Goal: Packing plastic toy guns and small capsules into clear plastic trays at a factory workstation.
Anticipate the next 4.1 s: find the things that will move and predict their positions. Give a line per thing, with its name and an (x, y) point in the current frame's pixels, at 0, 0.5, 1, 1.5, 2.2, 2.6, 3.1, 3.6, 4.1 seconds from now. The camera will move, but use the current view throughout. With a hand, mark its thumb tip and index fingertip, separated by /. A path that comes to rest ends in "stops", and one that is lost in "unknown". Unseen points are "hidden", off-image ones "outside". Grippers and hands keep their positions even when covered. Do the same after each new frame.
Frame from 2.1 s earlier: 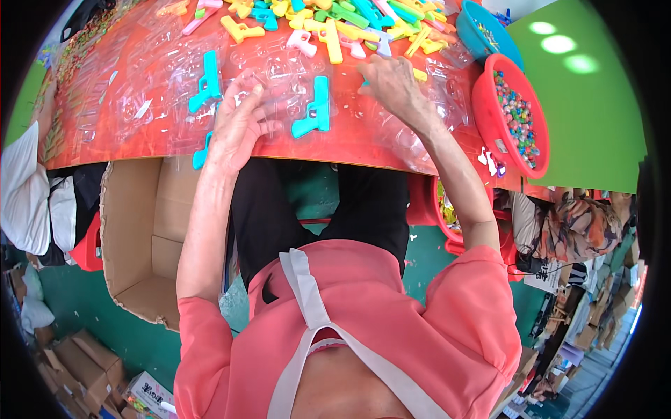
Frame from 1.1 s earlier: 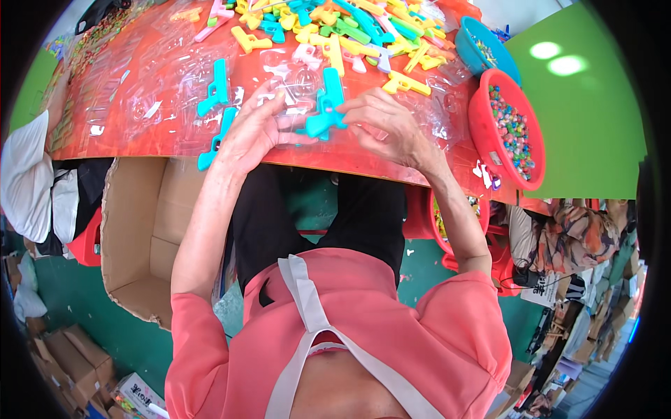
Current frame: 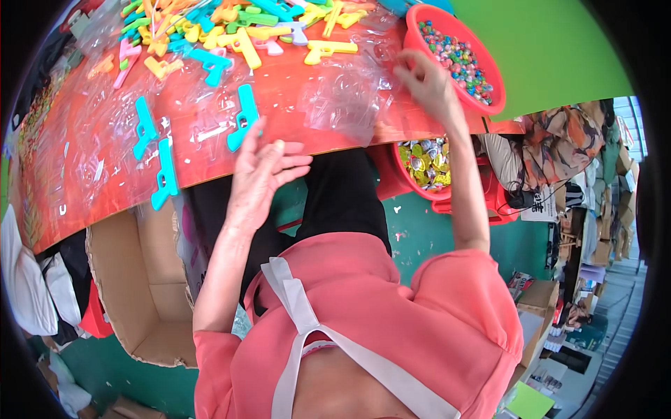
orange toy gun: hidden hidden hidden (360, 16) (331, 143) (388, 177) (428, 160) (340, 114) (336, 110)
clear plastic tray: (344, 103) (344, 103) (351, 168) (325, 106) (316, 171) (353, 185) (404, 152) (318, 125) (311, 120)
clear plastic tray: hidden hidden hidden hidden hidden (353, 99) (349, 79) (212, 111) (258, 110)
left hand: (278, 142)/(268, 122) (315, 121)/(291, 104) (253, 107)/(305, 119) (281, 98)/(285, 88) (285, 129)/(294, 120) (328, 108)/(310, 82) (330, 78)/(306, 48) (197, 125)/(186, 108) (244, 122)/(238, 105)
right hand: (396, 75)/(401, 56) (368, 64)/(378, 48) (327, 112)/(307, 105) (355, 18)/(351, 15) (334, 139)/(319, 105) (384, 174)/(373, 160) (423, 154)/(420, 138) (332, 101)/(339, 85) (320, 48)/(319, 33)

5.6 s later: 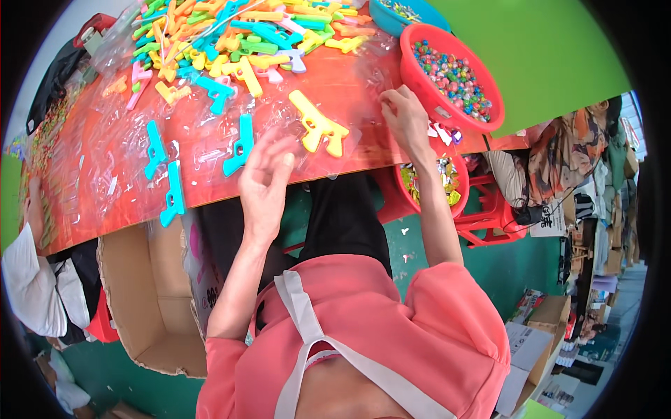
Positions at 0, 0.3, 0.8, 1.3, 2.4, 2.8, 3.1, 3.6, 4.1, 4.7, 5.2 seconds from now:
small orange toy gun: hidden hidden hidden (331, 110) (388, 125) stops
clear plastic tray: (377, 75) (279, 97) (197, 129) (269, 124) (302, 153) (271, 100) (250, 124) (252, 115) (291, 94) (301, 88) (297, 85)
clear plastic tray: hidden hidden hidden (347, 113) (367, 106) stops
left hand: (288, 155)/(277, 130) (253, 129)/(264, 111) (195, 154)/(195, 137) (260, 135)/(260, 115) (316, 162)/(320, 140) (249, 128)/(259, 110) (236, 133)/(239, 115) (250, 128)/(254, 113) (281, 97)/(280, 82) (291, 70)/(287, 69) (271, 71)/(269, 66)
right hand: (387, 108)/(386, 101) (330, 158)/(310, 146) (273, 66)/(259, 55) (325, 110)/(337, 106) (374, 50)/(374, 49) (315, 148)/(293, 133) (327, 36)/(327, 35) (374, 19)/(344, 33) (318, 42)/(313, 29) (333, 67)/(336, 57) (336, 43)/(343, 33)

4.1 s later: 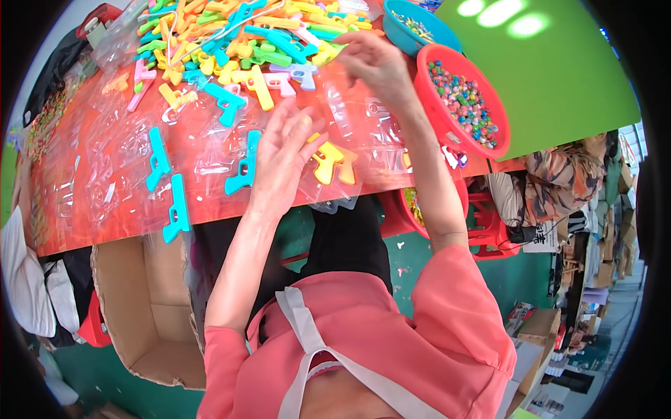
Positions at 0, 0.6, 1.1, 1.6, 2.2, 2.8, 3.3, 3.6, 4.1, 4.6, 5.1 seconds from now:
yellow toy gun: (364, 59) (364, 59) (356, 58) (337, 59) (351, 118) (368, 140) (371, 153) (360, 159) (383, 90) (388, 81) (397, 82)
clear plastic tray: (310, 113) (319, 106) (314, 100) (288, 109) (318, 137) (346, 139) (351, 145) (342, 151) (366, 89) (373, 79) (381, 81)
left hand: (302, 117)/(298, 99) (312, 87)/(304, 84) (287, 84)/(285, 78) (270, 93)/(271, 78) (298, 118)/(298, 100) (310, 128)/(316, 107) (321, 134)/(329, 113) (316, 139)/(324, 120) (343, 68)/(345, 63) (366, 64)/(366, 67) (311, 40)/(299, 24)
right hand: (340, 59)/(335, 44) (346, 83)/(349, 72) (350, 57)/(357, 47) (363, 79)/(360, 63) (350, 147)/(359, 136) (365, 145)/(377, 130) (381, 140)/(373, 122) (377, 150)/(373, 130) (388, 169)/(398, 145) (399, 182)/(407, 155) (394, 164)/(397, 151)

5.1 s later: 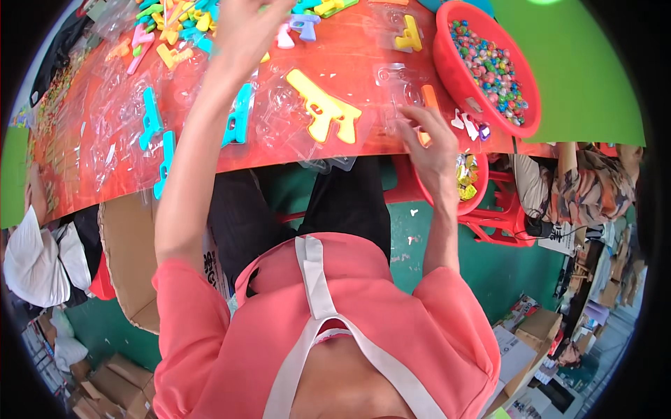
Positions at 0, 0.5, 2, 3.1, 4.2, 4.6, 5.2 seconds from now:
orange toy gun: (345, 119) (344, 125) (340, 150) (344, 143) stops
yellow toy gun: (315, 103) (315, 104) (356, 71) (353, 61) stops
lavender toy gun: (304, 25) (304, 25) (304, 25) (286, 33) (117, 227) (140, 218) (135, 207)
clear plastic tray: (288, 112) (289, 112) (343, 59) (325, 67) stops
clear plastic tray: hidden hidden hidden (88, 175) (158, 246) (160, 239) (150, 212)
left hand: outside (278, 160)/(287, 153) (294, 181)/(334, 147) (98, 155)/(77, 159) (133, 225)/(113, 188) (98, 221)/(108, 177) (151, 232)/(142, 211)
right hand: (400, 126)/(405, 113) (336, 105)/(338, 91) (356, 49)/(361, 39) (319, 27)/(319, 19) (143, 187)/(135, 173) (168, 186)/(164, 175) (168, 178)/(163, 156)

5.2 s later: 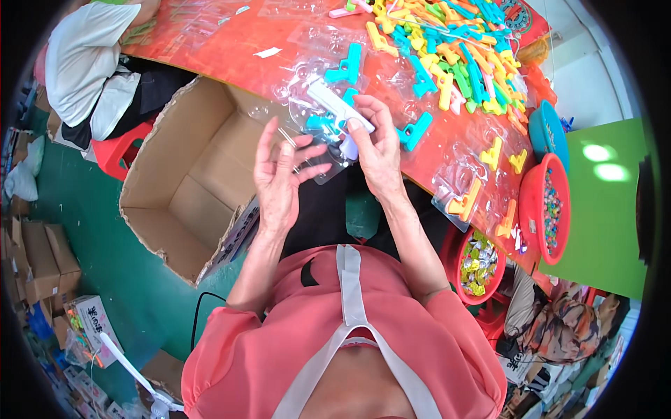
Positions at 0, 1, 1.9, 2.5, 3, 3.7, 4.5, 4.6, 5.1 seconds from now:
lavender toy gun: (343, 113) (324, 130) (238, 72) (262, 73) stops
yellow toy gun: (445, 88) (445, 88) (445, 88) (447, 95) (470, 91) (405, 59) (373, 60) (371, 61) (354, 59)
clear plastic tray: (312, 128) (287, 137) (226, 66) (249, 62) stops
clear plastic tray: hidden hidden hidden (232, 18) (258, 13) (325, 29) (347, 40) (347, 32) (341, 41)
left hand: (287, 145)/(278, 120) (252, 149)/(250, 118) (203, 61)/(206, 54) (247, 32)/(235, 23) (268, 17)/(249, 19) (294, 24)/(302, 23) (344, 68)/(328, 54) (338, 66)/(329, 52) (323, 58)/(323, 51)
right hand: (352, 121)/(355, 101) (329, 148)/(330, 114) (395, 152)/(394, 142) (439, 84)/(452, 70) (467, 94)/(476, 84) (420, 83)/(425, 64) (360, 96)/(370, 77) (357, 96)/(365, 77) (355, 94)/(356, 82)

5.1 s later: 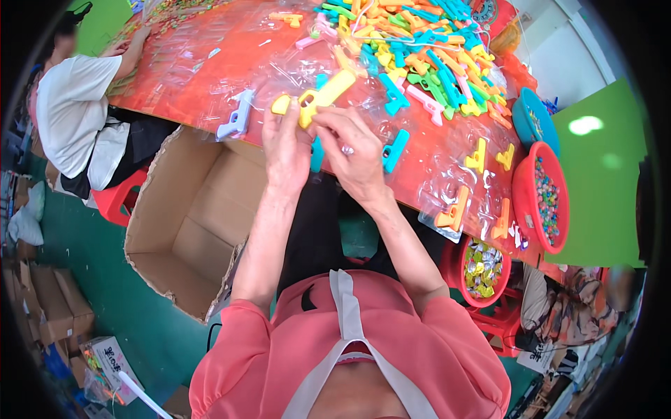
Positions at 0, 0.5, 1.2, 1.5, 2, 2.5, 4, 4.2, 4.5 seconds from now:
yellow toy gun: (318, 97) (259, 53) stops
light orange toy gun: (287, 18) (287, 18) (287, 18) (287, 18) (287, 18) (291, 23) (341, 121) stops
clear plastic tray: (302, 82) (246, 53) stops
clear plastic tray: hidden hidden hidden hidden (250, 11) (205, 29) (293, 57) (308, 57) (266, 101)
left hand: (290, 100)/(291, 92) (241, 52)/(242, 51) (257, 47)/(239, 28) (279, 34)/(272, 17) (267, 9)/(260, 9) (216, 47)/(217, 41) (275, 55)/(278, 44) (283, 38)/(281, 30) (245, 81)/(245, 68)
right hand: (324, 132)/(323, 120) (396, 172)/(393, 162) (404, 166)/(401, 155) (420, 168)/(417, 155) (418, 119)/(412, 103) (287, 17)/(291, 11) (336, 65)/(331, 49) (349, 46)/(348, 46) (340, 119)/(337, 87)

